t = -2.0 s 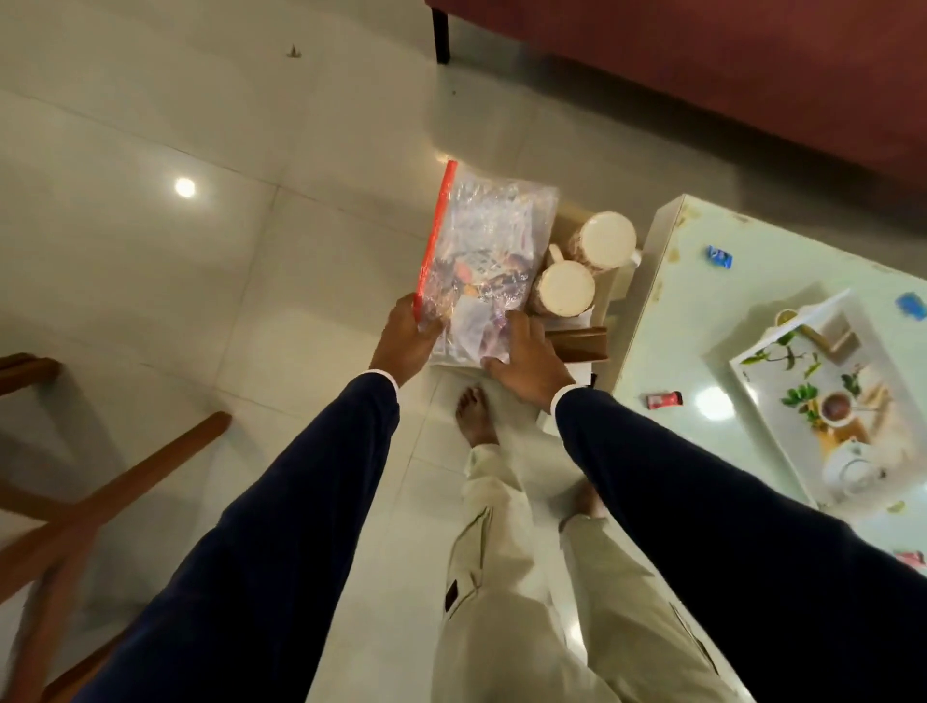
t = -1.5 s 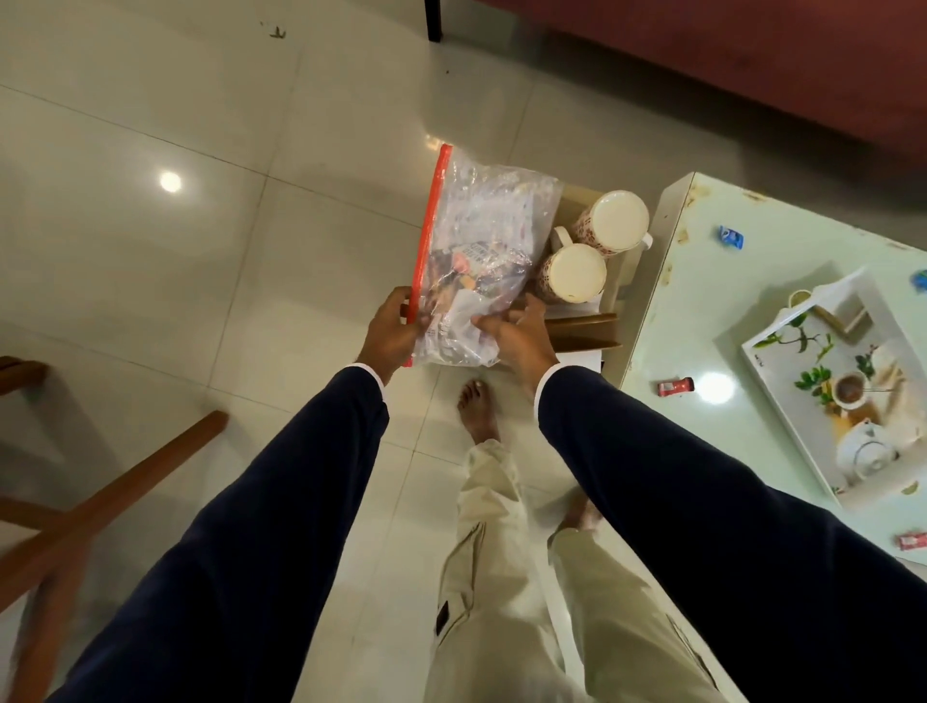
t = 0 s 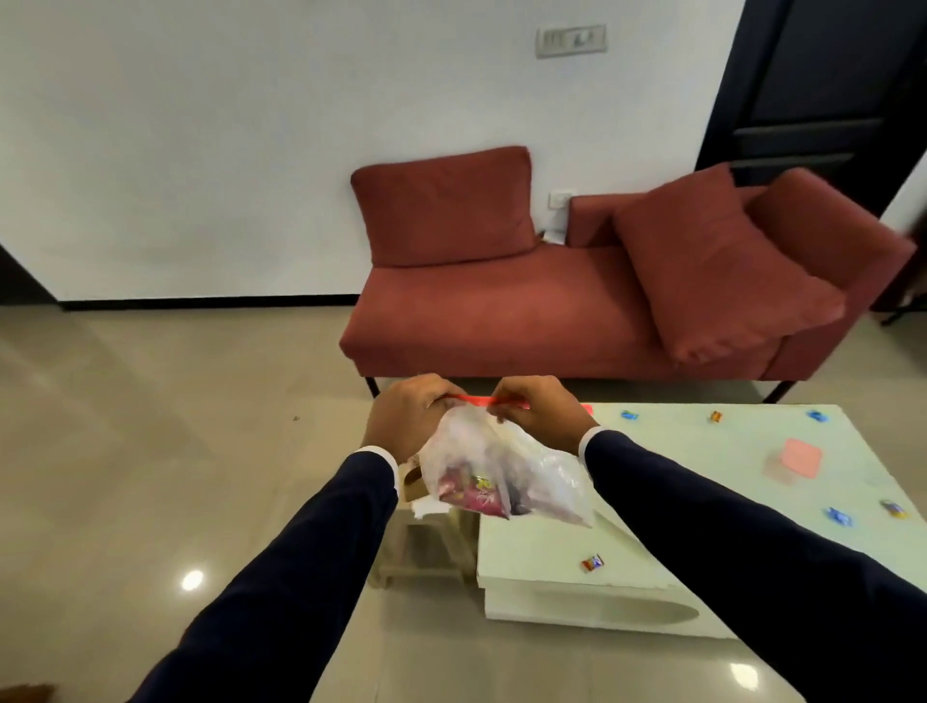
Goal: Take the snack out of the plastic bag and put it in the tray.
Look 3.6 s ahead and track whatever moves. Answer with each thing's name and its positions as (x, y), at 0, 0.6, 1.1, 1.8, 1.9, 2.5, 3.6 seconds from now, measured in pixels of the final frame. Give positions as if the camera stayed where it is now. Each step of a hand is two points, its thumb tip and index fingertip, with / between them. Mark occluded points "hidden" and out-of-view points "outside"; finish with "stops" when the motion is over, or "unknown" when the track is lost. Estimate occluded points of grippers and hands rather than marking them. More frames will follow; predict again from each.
clear zip bag with red seal: (500, 461) (535, 469) (516, 449) (666, 434) (675, 427) (669, 421) (668, 410)
left hand: (458, 401)/(462, 403) (502, 374)/(502, 386) (521, 393)/(530, 393) (627, 371)/(633, 380) (631, 369)/(636, 379) (631, 358)/(634, 363) (635, 352)/(630, 362)
right hand: (494, 411)/(494, 410) (504, 387)/(502, 382) (525, 390)/(527, 382) (636, 368)/(621, 362) (640, 365)/(628, 359) (642, 350)/(638, 345) (640, 353)/(639, 342)

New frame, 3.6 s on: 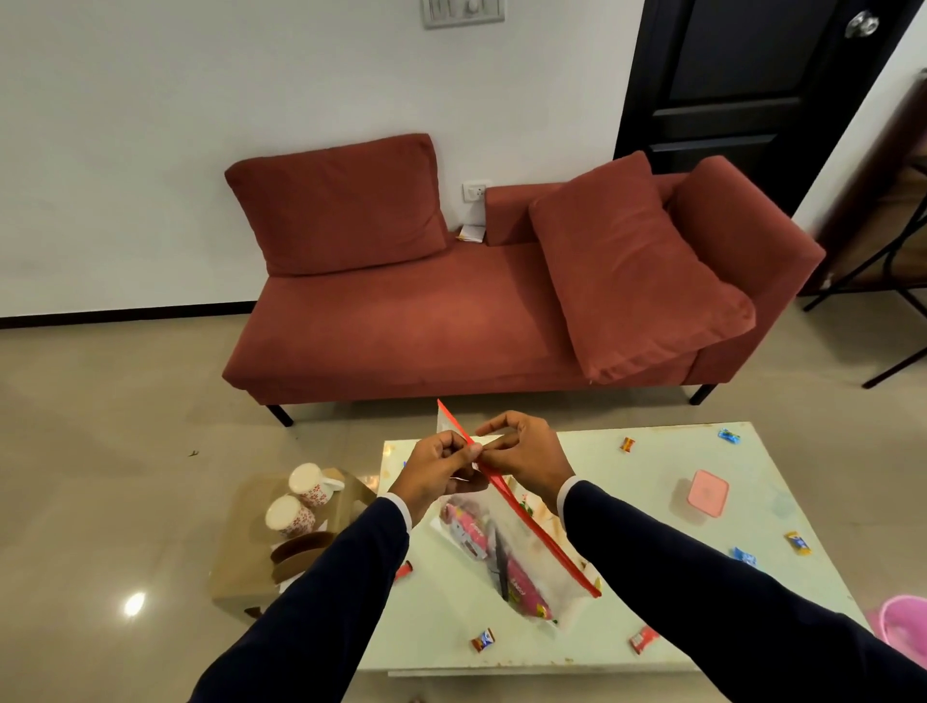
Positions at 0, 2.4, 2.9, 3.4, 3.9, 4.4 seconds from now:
clear zip bag with red seal: (510, 533) (515, 416) (480, 420) (472, 439) (494, 438) (430, 455)
pink and green snack packet: hidden hidden hidden (438, 427) (487, 416) (564, 384)
black and white peanut packet: hidden hidden hidden hidden (448, 473) (405, 510)
pink and green snack packet: hidden hidden hidden (445, 523) (477, 517) (445, 530)
left hand: (479, 448)/(475, 458) (390, 450)/(418, 442) (388, 424)/(422, 431) (380, 443)/(411, 453) (425, 438)/(426, 443) (368, 494)/(363, 489)

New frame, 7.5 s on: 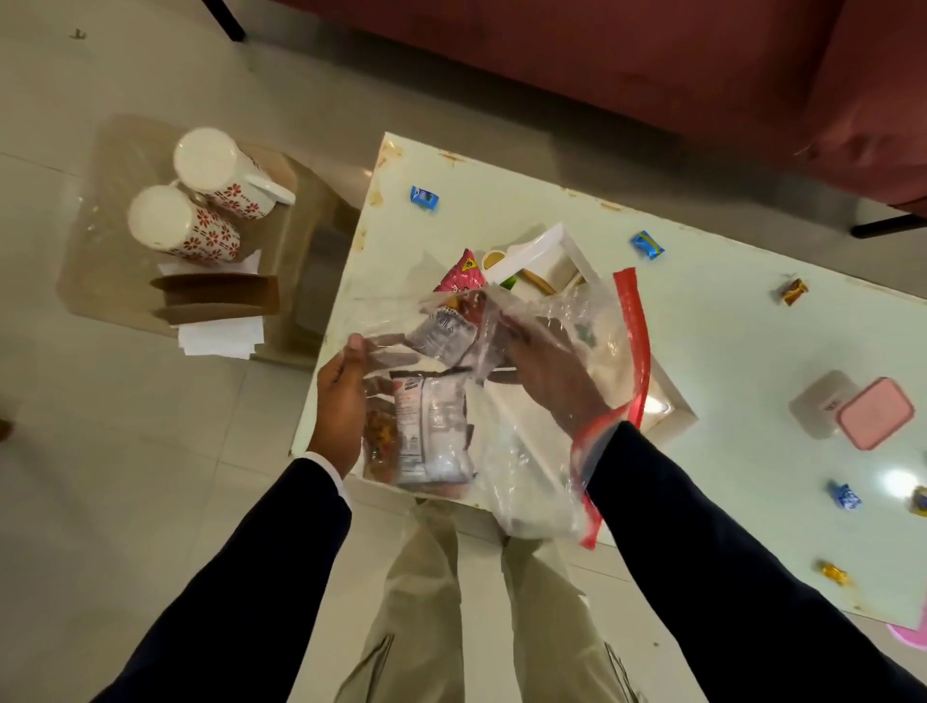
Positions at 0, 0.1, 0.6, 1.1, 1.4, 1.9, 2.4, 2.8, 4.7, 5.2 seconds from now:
clear zip bag with red seal: (500, 406) (502, 411) (487, 354) (348, 260) (301, 281) (298, 277) (313, 279) (317, 291) (505, 384) (364, 303)
dark red and yellow snack packet: (449, 333) (448, 343) (435, 297) (604, 254) (600, 271) (580, 249) (546, 269) (522, 258) (531, 261) (531, 261)
black and white peanut packet: (430, 426) (408, 433) (400, 371) (274, 327) (244, 329) (236, 326) (246, 326) (262, 335) (437, 361) (560, 309)
pink and green snack packet: (391, 442) (433, 465) (411, 434) (327, 391) (305, 386) (302, 384) (311, 387) (323, 395) (445, 452) (340, 421)
left hand: (358, 332)/(402, 340) (346, 330)/(393, 334) (363, 368)/(384, 351) (246, 340)/(276, 320) (215, 347)/(250, 330) (212, 345)/(250, 323) (217, 338)/(252, 317) (227, 344)/(260, 326) (392, 385)/(415, 397) (303, 356)/(318, 365)
right hand: (489, 324)/(474, 319) (475, 334)/(469, 325) (472, 276)/(455, 263) (619, 255)/(600, 243) (598, 278)/(611, 253) (585, 236)/(605, 246) (550, 247)/(562, 255) (540, 271)/(550, 260) (447, 384)/(448, 358) (569, 320)/(566, 283)

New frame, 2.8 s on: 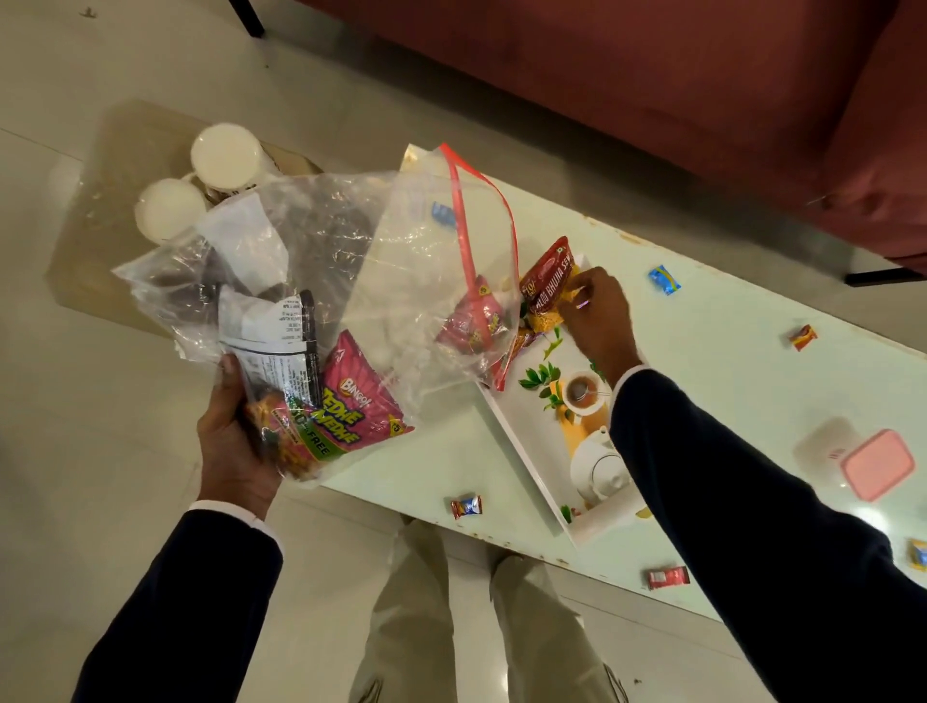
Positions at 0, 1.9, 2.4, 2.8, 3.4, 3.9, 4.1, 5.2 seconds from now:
clear zip bag with red seal: (333, 304) (522, 414) (383, 321) (335, 283) (328, 296) (338, 313) (348, 316) (518, 417)
black and white peanut packet: (269, 345) (455, 388) (594, 347) (604, 364) (567, 347) (530, 367) (530, 370) (524, 378)
pink and green snack packet: (330, 415) (454, 481) (346, 443) (292, 419) (290, 416) (302, 426) (311, 429) (452, 476)
left hand: (235, 355)/(269, 336) (403, 408)/(427, 422) (315, 373)/(329, 383) (266, 374)/(300, 371) (257, 359)/(288, 361) (273, 375)/(292, 376) (272, 374)/(291, 375) (379, 368)/(420, 372)
right hand: (560, 300)/(570, 288) (468, 413)/(469, 386) (609, 361)/(605, 321) (599, 396)/(594, 339) (575, 354)/(587, 333) (507, 389)/(542, 339) (522, 373)/(556, 345) (478, 473)/(490, 465)

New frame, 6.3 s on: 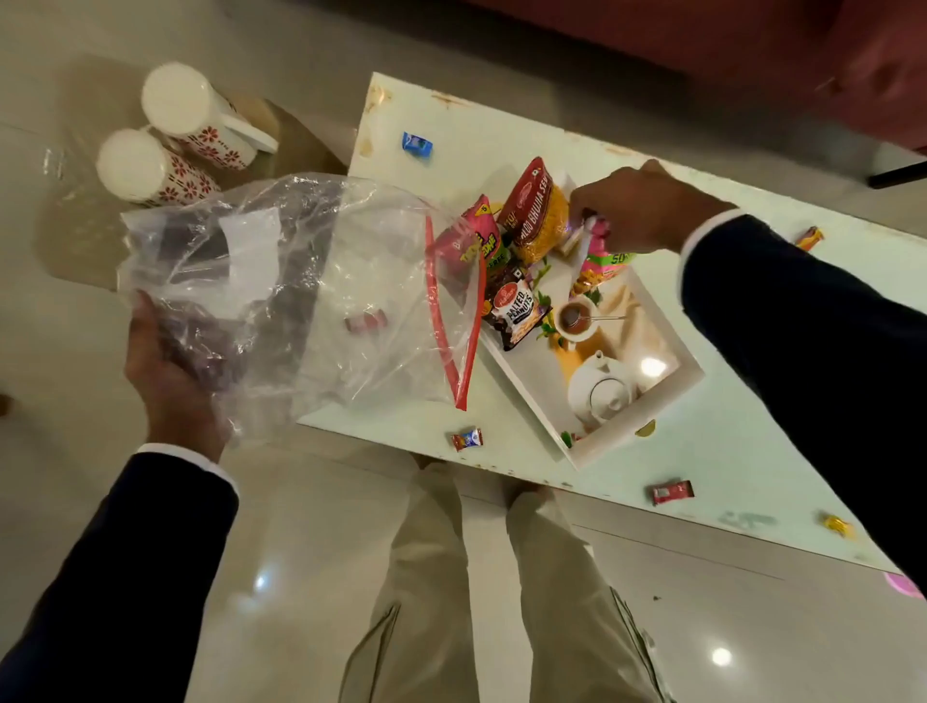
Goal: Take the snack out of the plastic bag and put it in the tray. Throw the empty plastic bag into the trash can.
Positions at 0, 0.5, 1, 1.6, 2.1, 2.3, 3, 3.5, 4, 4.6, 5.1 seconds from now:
clear zip bag with red seal: (304, 297) (288, 313) (324, 307) (657, 408) outside (894, 600) outside outside outside outside outside
pink and green snack packet: (601, 254) (563, 234) stops
left hand: (142, 291)/(206, 319) (137, 309)/(201, 329) (217, 258)/(249, 281) (627, 360)/(576, 256) (794, 546)/(835, 478) (794, 556)/(810, 490) outside outside outside outside outside
right hand: (603, 241)/(579, 227) (570, 260)/(615, 218) (441, 356)/(483, 228) (691, 398)/(653, 377) (884, 550)/(898, 515) (924, 598)/outside outside outside outside outside outside

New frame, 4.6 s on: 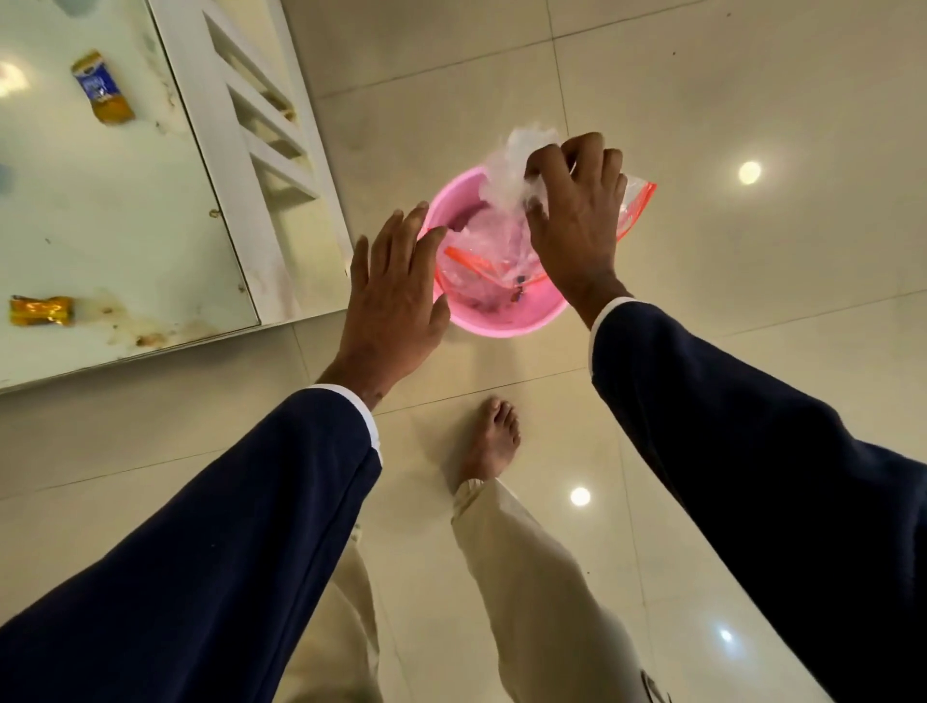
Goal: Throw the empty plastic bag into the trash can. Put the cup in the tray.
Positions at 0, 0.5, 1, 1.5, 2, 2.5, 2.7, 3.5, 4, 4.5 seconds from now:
clear zip bag with red seal: (543, 181) (490, 248) (474, 238) (482, 250) (344, 273) hidden hidden hidden hidden hidden
left hand: (440, 299)/(435, 231) (422, 314)/(423, 248) (414, 323)/(424, 262) (366, 347)/(385, 279) (82, 463)/(17, 345) outside unknown
right hand: (547, 204)/(543, 175) (537, 264)/(526, 232) (511, 256)/(494, 219) (509, 290)/(498, 276) (194, 404)/(154, 300) outside unknown

